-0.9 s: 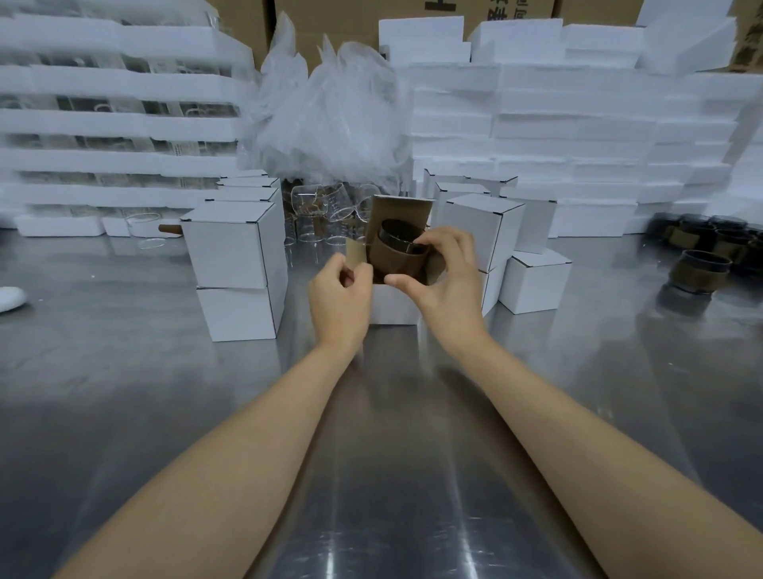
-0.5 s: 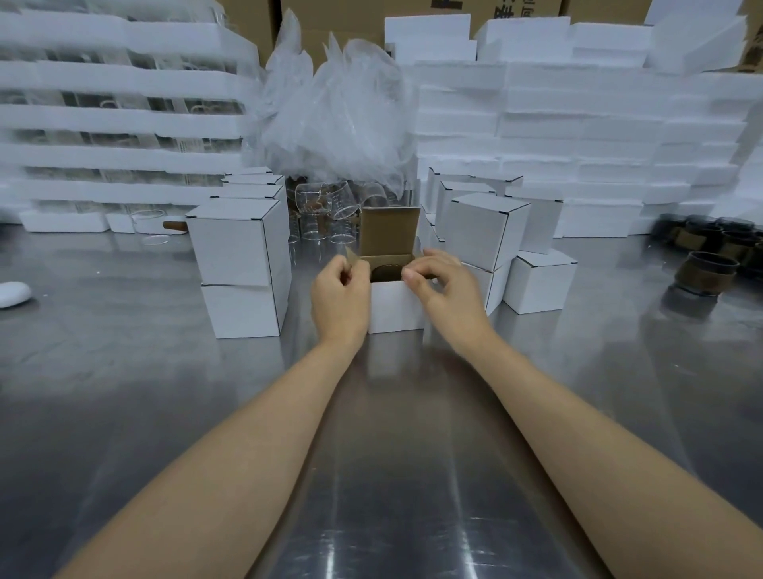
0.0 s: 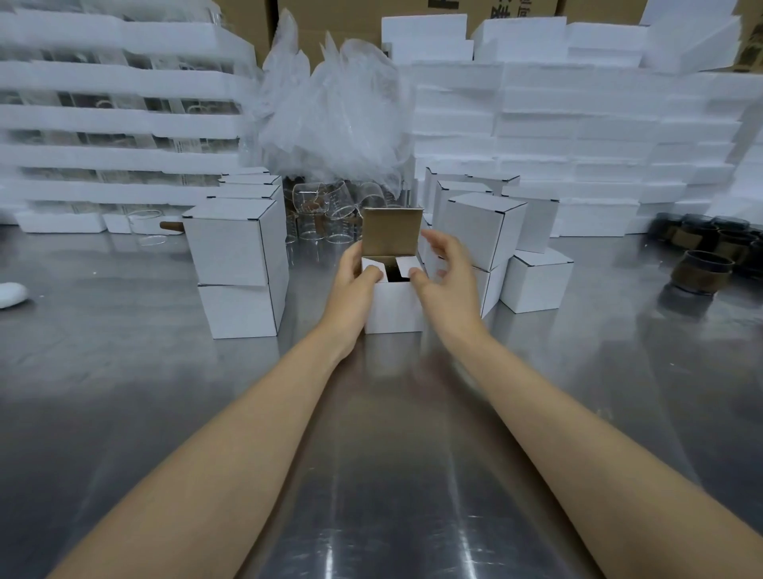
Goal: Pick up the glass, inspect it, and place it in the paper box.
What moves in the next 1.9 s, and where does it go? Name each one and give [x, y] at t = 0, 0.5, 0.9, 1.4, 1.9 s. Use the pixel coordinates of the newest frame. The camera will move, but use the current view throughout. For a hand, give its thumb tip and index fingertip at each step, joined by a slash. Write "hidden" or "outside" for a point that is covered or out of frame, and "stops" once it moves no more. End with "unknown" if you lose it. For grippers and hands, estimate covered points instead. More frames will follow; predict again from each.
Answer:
left hand: [375, 274]/[376, 239] [369, 251]/[386, 252] [376, 263]/[376, 252] [377, 268]/[369, 254] [387, 327]/[381, 276]
right hand: [416, 272]/[423, 230] [414, 260]/[403, 244] [406, 278]/[392, 266] [398, 282]/[390, 275] [417, 329]/[410, 281]

